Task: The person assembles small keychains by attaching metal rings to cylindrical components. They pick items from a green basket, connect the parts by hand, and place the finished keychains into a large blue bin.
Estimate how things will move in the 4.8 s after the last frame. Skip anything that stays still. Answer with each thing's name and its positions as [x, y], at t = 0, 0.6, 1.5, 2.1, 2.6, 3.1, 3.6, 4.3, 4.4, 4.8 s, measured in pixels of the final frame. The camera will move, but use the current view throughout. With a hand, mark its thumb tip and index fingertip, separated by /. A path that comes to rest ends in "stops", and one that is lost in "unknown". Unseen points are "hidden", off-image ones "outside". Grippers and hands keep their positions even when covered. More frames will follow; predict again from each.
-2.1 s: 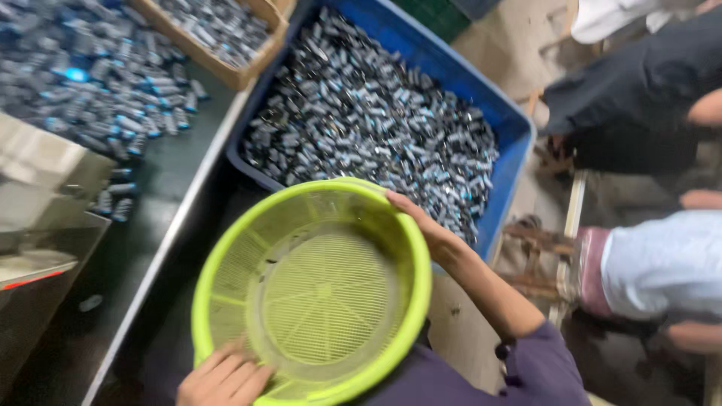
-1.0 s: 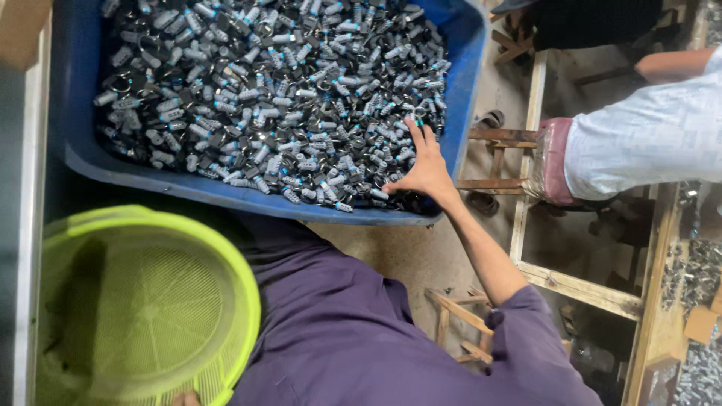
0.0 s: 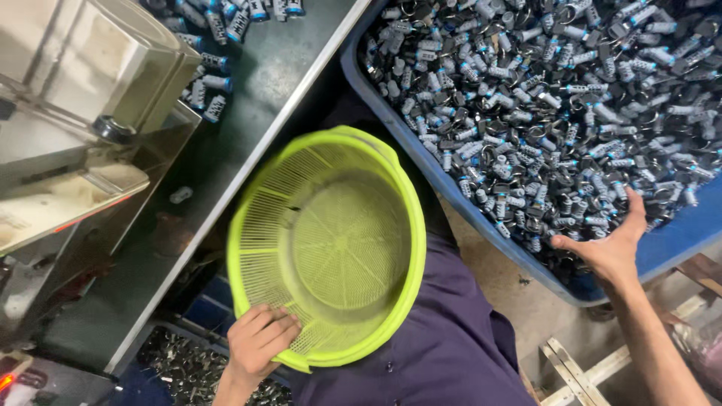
green plastic basket: [327, 248] [292, 209] [273, 222] [265, 214] stops
handful of lock cylinders with keys: hidden hidden hidden hidden [593, 224] [587, 224] [582, 210] [624, 170] [651, 156] [508, 175]
left hand: [295, 334]/[294, 320] [272, 277]/[274, 271] [262, 295]/[268, 271] [418, 253]/[446, 223] [556, 237]/[653, 171] [555, 220]/[629, 164] [553, 213]/[628, 154] [573, 187]/[674, 117] [588, 179]/[700, 105] [442, 212]/[519, 144]
right hand: [549, 236]/[632, 186] [550, 240]/[631, 190] [547, 237]/[636, 185] [529, 251]/[632, 193] [522, 240]/[647, 176] [531, 229]/[636, 185] [533, 223]/[621, 176] [562, 199]/[663, 144] [577, 193]/[691, 136] [467, 220]/[552, 170]

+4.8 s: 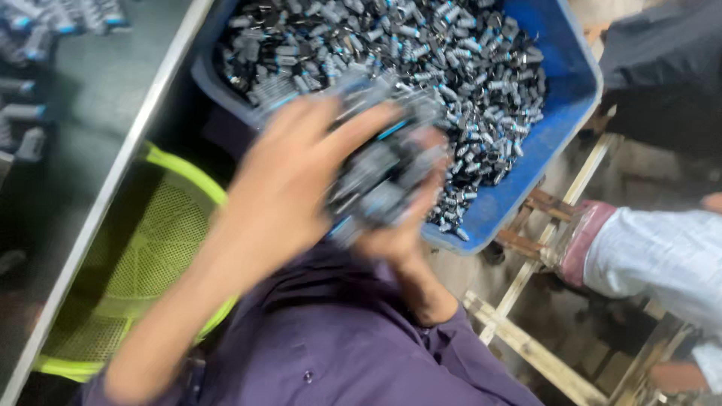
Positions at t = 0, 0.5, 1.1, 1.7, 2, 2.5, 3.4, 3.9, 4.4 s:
handful of lock cylinders with keys: [372, 158] [160, 278] [167, 244] [167, 244] [167, 244] [167, 244] [167, 244] [167, 244] hidden
handful of lock cylinders with keys: hidden hidden hidden [405, 151] [405, 151] [396, 148] [403, 149] [434, 121] [180, 228]
left hand: [324, 203]/[367, 128] [183, 311]/[106, 276] [229, 260]/[225, 242] [380, 153]/[401, 90] [375, 147]/[402, 92] [375, 137]/[395, 92] [384, 168]/[395, 125] [404, 151]/[424, 97] [216, 278]/[145, 244]
right hand: [351, 206]/[405, 147] [213, 311]/[154, 255] [365, 195]/[411, 159] [376, 182]/[434, 118] [367, 180]/[419, 113] [373, 172]/[412, 119] [380, 162]/[415, 122] [416, 132]/[450, 94] [206, 239]/[165, 237]

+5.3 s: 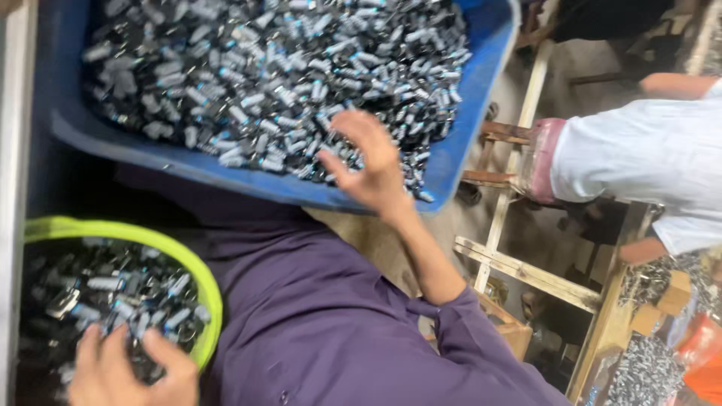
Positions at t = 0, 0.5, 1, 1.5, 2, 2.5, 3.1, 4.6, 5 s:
green plastic basket: [113, 314] [113, 314] [113, 314] [113, 314] [113, 314] [113, 314] [113, 314] [100, 348] [74, 386]
handful of lock cylinders with keys: hidden hidden [404, 95] [395, 105] [393, 119] [395, 126] [351, 96] hidden hidden
left hand: [147, 329]/[125, 327] [347, 175]/[357, 139] [383, 125]/[403, 42] [379, 98]/[406, 48] [382, 115]/[396, 79] [377, 124]/[397, 92] [316, 115]/[328, 60] outside outside
right hand: [325, 155]/[337, 127] [381, 97]/[447, 33] [373, 141]/[420, 50] [374, 132]/[407, 68] [379, 140]/[395, 86] [376, 142]/[390, 96] [347, 99]/[337, 55] [145, 225]/[130, 187] [100, 284]/[75, 298]

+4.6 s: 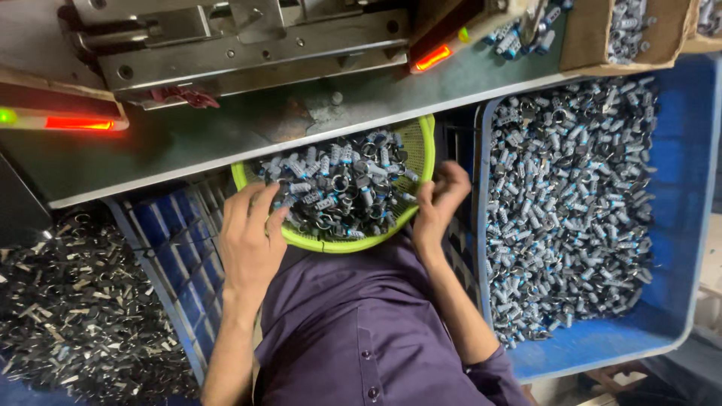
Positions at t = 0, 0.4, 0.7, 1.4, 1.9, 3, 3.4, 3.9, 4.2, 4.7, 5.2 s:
grey lock cylinder with blue cap: hidden [381, 170] [347, 189] [342, 182] [341, 147] [274, 6] hidden hidden hidden hidden hidden
grey lock cylinder with blue cap: hidden hidden hidden hidden hidden hidden hidden [306, 174] [313, 171] [264, 20] hidden
black keys on metal ring: hidden hidden [329, 192] [299, 196] [244, 170] hidden hidden hidden hidden hidden hidden
left hand: [284, 209]/[277, 187] [300, 211]/[293, 199] [326, 204]/[310, 183] [317, 186]/[319, 175] [241, 178]/[237, 161] [251, 182]/[265, 189] [254, 184]/[267, 189] [292, 180]/[286, 167] [290, 188]/[281, 180] [292, 202]/[288, 195] [348, 186]/[334, 179]
right hand: [424, 177]/[443, 159] [387, 169]/[381, 160] [359, 190]/[355, 182] [347, 187]/[365, 172] [338, 155]/[352, 132] [298, 21]/outside [309, 110]/[291, 68] [326, 174]/[321, 166] [323, 169]/[341, 157] [314, 35]/[308, 14] [302, 43]/[270, 24]

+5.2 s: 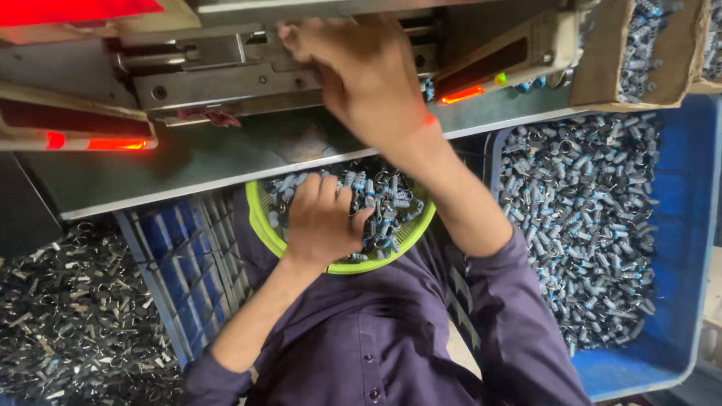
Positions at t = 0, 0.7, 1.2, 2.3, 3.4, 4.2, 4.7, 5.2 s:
grey lock cylinder with blue cap: hidden [359, 202] [365, 189] [344, 203] hidden hidden hidden hidden
grey lock cylinder with blue cap: hidden hidden hidden hidden hidden [331, 203] [307, 234] [337, 214]
left hand: [359, 208]/[346, 200] [335, 219]/[345, 208] [309, 270]/[309, 242] [261, 205]/[266, 214] [225, 165]/[226, 180] [315, 213]/[308, 214] [298, 267]/[298, 255] [322, 224]/[308, 214]
right hand: [328, 72]/[301, 54] [367, 209]/[374, 197] [364, 195]/[371, 177] [347, 213]/[352, 194] [334, 182]/[317, 184] [335, 210]/[350, 191] [311, 236]/[330, 214] [341, 214]/[363, 202]

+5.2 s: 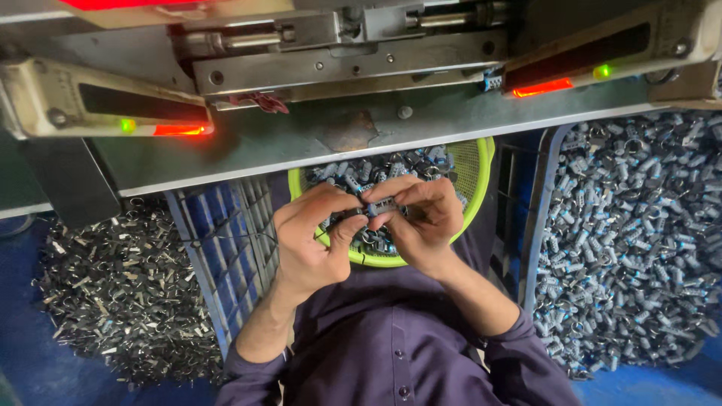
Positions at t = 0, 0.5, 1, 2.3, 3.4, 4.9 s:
grey lock cylinder with blue cap: [380, 206] [407, 183] [399, 92] hidden hidden hidden
grey lock cylinder with blue cap: hidden hidden hidden [382, 243] [388, 242] [364, 222]
left hand: [365, 216]/[352, 205] [304, 291]/[274, 289] [334, 211]/[332, 208] [389, 249]/[382, 225] [395, 237]/[392, 225] [348, 223]/[348, 213]
right hand: [382, 206]/[408, 196] [396, 204]/[419, 175] [397, 114]/[433, 89] [382, 229]/[384, 222] [390, 234]/[382, 222] [367, 226]/[365, 206]

